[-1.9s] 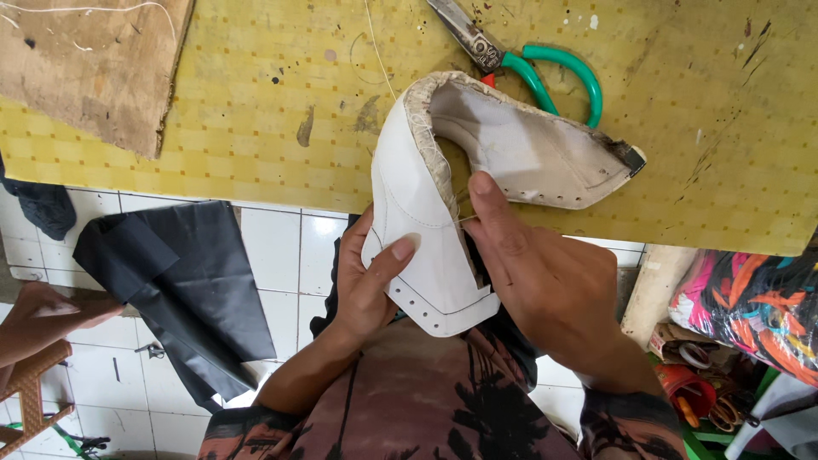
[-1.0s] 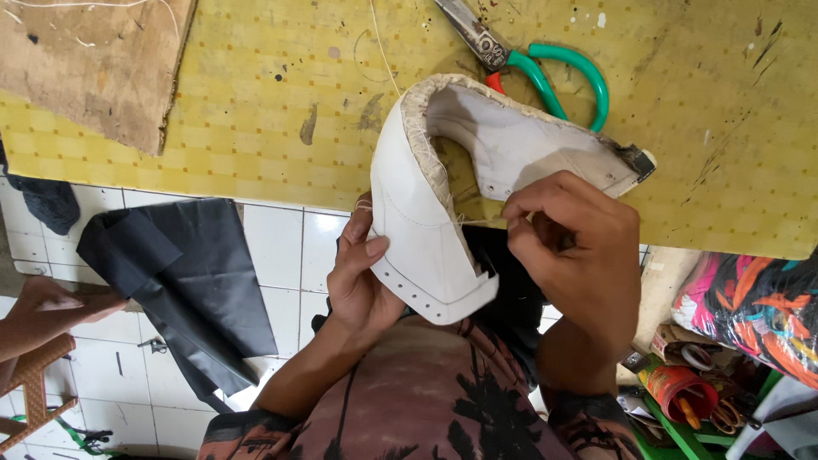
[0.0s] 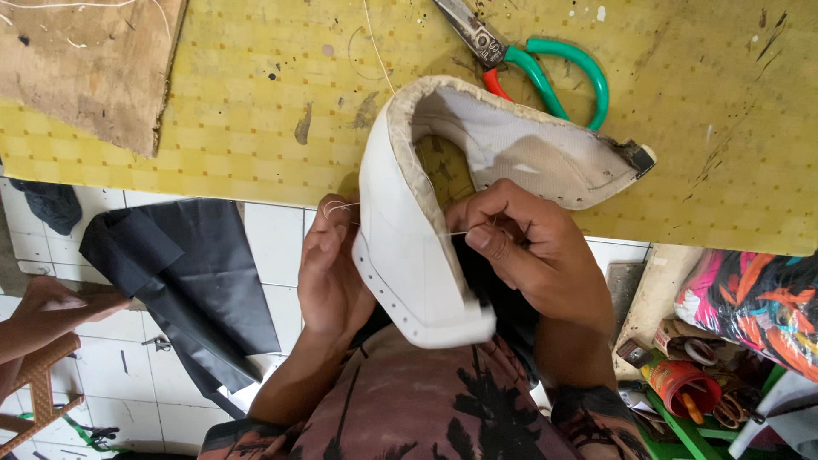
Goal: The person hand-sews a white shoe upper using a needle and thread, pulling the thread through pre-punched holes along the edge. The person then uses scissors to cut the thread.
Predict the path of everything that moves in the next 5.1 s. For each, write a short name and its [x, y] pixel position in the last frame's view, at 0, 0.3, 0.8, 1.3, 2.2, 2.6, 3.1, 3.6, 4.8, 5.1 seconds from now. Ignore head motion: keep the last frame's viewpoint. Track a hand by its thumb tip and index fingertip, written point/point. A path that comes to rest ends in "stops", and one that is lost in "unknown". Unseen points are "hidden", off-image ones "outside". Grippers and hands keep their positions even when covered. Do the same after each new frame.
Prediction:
white shoe upper: [409, 176] [419, 172] [426, 184] [418, 183] [416, 175] [415, 170] [414, 170] [416, 170] [441, 170] [442, 171]
white sewing thread: [455, 234] [468, 220] [478, 223] [463, 225] [453, 223] [380, 55] [379, 56] [379, 56] [384, 71] [385, 72]
left hand: [336, 232]/[344, 225] [249, 239]/[278, 219] [359, 227]/[366, 206] [403, 238]/[374, 265] [304, 292]/[372, 216] [421, 265]/[400, 213] [424, 263]/[416, 214] [426, 262]/[418, 212] [430, 254]/[417, 280] [432, 264]/[402, 294]
right hand: [468, 229]/[472, 235] [491, 214]/[492, 220] [494, 218]/[495, 218] [484, 227]/[482, 223] [474, 220]/[470, 230] [528, 217]/[523, 163] [459, 249]/[436, 229] [461, 239]/[440, 223] [460, 234]/[447, 234] [456, 231]/[449, 238]

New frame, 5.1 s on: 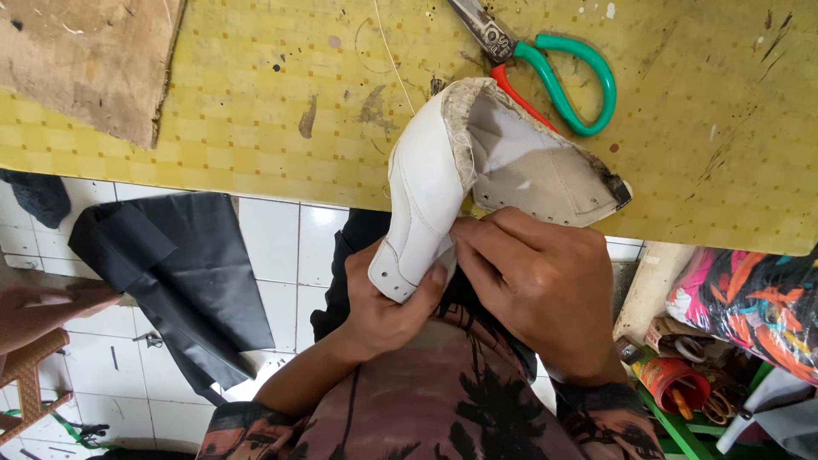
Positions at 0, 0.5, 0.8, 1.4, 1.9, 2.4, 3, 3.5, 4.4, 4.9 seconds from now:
white shoe upper: [450, 166] [437, 173] [442, 173] [442, 175] [436, 179] [428, 168] [436, 168] [434, 165] [433, 172] [433, 172]
white sewing thread: [394, 64] [391, 61] [390, 58] [390, 54] [388, 52] [469, 246] [463, 280] [459, 210] [478, 219] [481, 210]
sewing awl needle with dark handle: hidden hidden hidden hidden hidden [508, 283] [544, 293] [516, 250] stops
left hand: [437, 260]/[407, 290] [417, 252]/[387, 278] [392, 241]/[419, 204] [429, 233]/[426, 247] [315, 275]/[393, 196] [443, 256]/[430, 200] [437, 245]/[437, 200] [429, 243]/[420, 194] [391, 248]/[400, 190] [397, 222]/[405, 219]
right hand: [465, 227]/[458, 234] [471, 227]/[463, 227] [469, 226]/[468, 225] [481, 228]/[476, 224] [470, 227]/[465, 219] [495, 261]/[477, 266] [473, 317]/[486, 185] [477, 217]/[465, 196] [503, 208]/[496, 228] [511, 199]/[497, 222]

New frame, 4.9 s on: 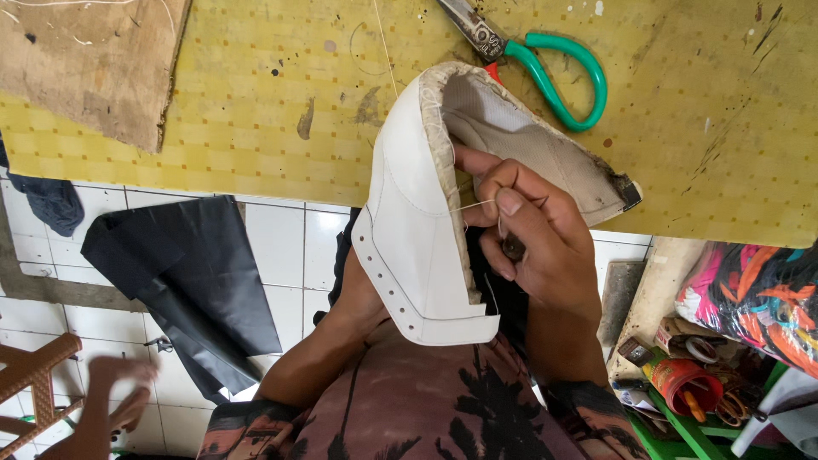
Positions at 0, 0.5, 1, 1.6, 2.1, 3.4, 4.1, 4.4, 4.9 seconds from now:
white shoe upper: [428, 169] [422, 177] [420, 177] [421, 173] [421, 171] [424, 168] [447, 162] [451, 161] [442, 169]
white sewing thread: [476, 204] [466, 220] [464, 221] [457, 229] [380, 63] [380, 66] [380, 68] [379, 64] [380, 58]
sewing awl needle with dark handle: [511, 244] [503, 258] [498, 259] [560, 213] hidden hidden hidden hidden hidden
left hand: [396, 219]/[403, 217] [401, 227]/[365, 246] [391, 213]/[400, 219] [425, 267]/[418, 212] [425, 265]/[416, 209] [431, 260]/[426, 211] [431, 248]/[409, 259] [435, 251]/[412, 259] [414, 252]/[380, 267]
right hand: [501, 190]/[489, 214] [491, 206]/[481, 232] [486, 209]/[471, 232] [538, 193]/[533, 156] [480, 249]/[453, 227] [474, 240]/[450, 219] [462, 222]/[454, 226] [467, 216]/[469, 242] [477, 222]/[466, 214]

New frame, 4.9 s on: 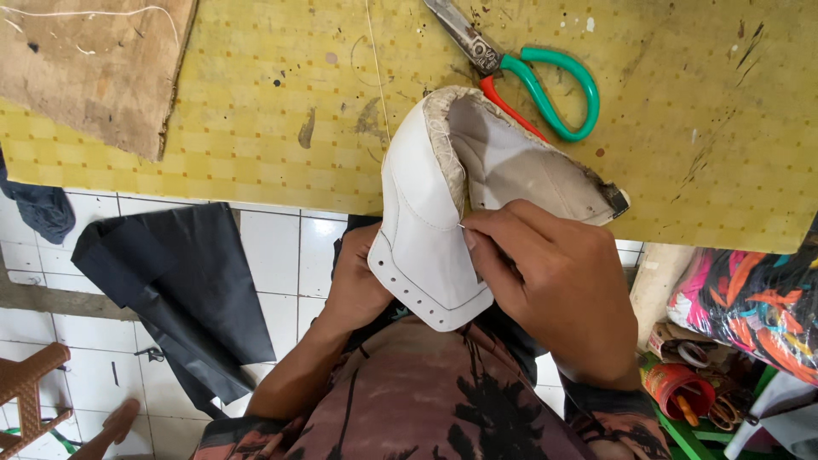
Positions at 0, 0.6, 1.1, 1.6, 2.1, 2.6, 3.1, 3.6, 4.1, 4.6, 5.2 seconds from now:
white shoe upper: [440, 179] [438, 181] [433, 178] [424, 182] [415, 186] [423, 179] stops
white sewing thread: [378, 70] [379, 74] [376, 75] [482, 222] [462, 234] [462, 225] [454, 205] [449, 224] [446, 230] [456, 238] [448, 234]
sewing awl needle with dark handle: hidden hidden hidden hidden hidden [516, 230] [510, 258] hidden hidden hidden hidden
left hand: [412, 259]/[379, 274] [435, 232]/[429, 228] [418, 235]/[397, 262] [342, 246]/[381, 237] [410, 271]/[363, 246] [400, 254]/[396, 235] [394, 251]/[383, 223] [408, 245]/[414, 242] [398, 249]/[402, 239] [403, 246]/[404, 230] [397, 251]/[404, 231]
right hand: [475, 230]/[464, 223] [472, 232]/[464, 226] [463, 227]/[456, 225] [532, 217]/[521, 224] [480, 233]/[469, 236] [472, 242]/[465, 237] [450, 213]/[456, 199] [462, 220]/[450, 228] [460, 209]/[453, 230] [470, 216]/[467, 251] [460, 230]/[463, 238]

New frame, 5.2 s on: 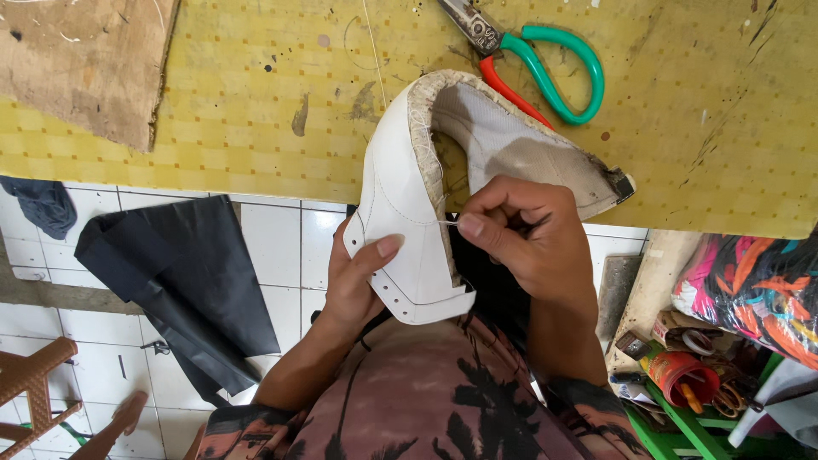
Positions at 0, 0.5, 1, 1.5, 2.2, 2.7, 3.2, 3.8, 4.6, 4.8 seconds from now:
white shoe upper: [417, 166] [419, 165] [412, 175] [411, 179] stops
white sewing thread: [449, 222] [460, 213] [459, 223] [454, 232] [451, 230] [463, 220] [459, 221] [376, 64] stops
sewing awl needle with dark handle: hidden hidden hidden hidden hidden [527, 238] [571, 198] hidden hidden hidden
left hand: [396, 241]/[403, 220] [358, 238]/[358, 203] [355, 195]/[421, 177] [377, 192]/[414, 183] [394, 184]/[395, 187] [398, 220]/[382, 234] [394, 236]/[381, 206] [392, 236]/[381, 211] [383, 233]/[380, 217] [391, 224]/[393, 233]
right hand: [461, 218]/[463, 226] [480, 207]/[473, 221] [481, 219]/[473, 224] [467, 224]/[457, 230] [461, 216]/[453, 221] [474, 209]/[478, 199] [548, 156]/[565, 146] [475, 250]/[448, 227] stops

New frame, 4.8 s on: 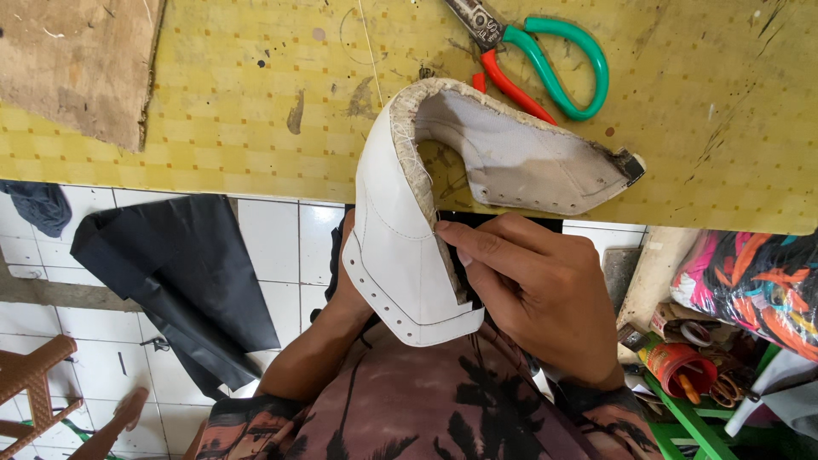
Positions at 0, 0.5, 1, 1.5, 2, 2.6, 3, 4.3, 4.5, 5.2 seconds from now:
left hand: [388, 222]/[391, 231] [400, 232]/[359, 255] [408, 237]/[377, 256] [373, 246]/[396, 215] [415, 242]/[391, 256] [394, 247]/[360, 262] [401, 240]/[390, 248] [410, 243]/[372, 264] [407, 245]/[368, 267] [300, 238]/[388, 224]
right hand: [476, 246]/[440, 226] [475, 243]/[444, 228] [470, 234]/[477, 252] [462, 241]/[452, 234] [457, 240]/[456, 238] [449, 246]/[441, 239] [452, 240]/[444, 236] [460, 245]/[451, 241] [458, 248]/[446, 240] [448, 244]/[440, 237]

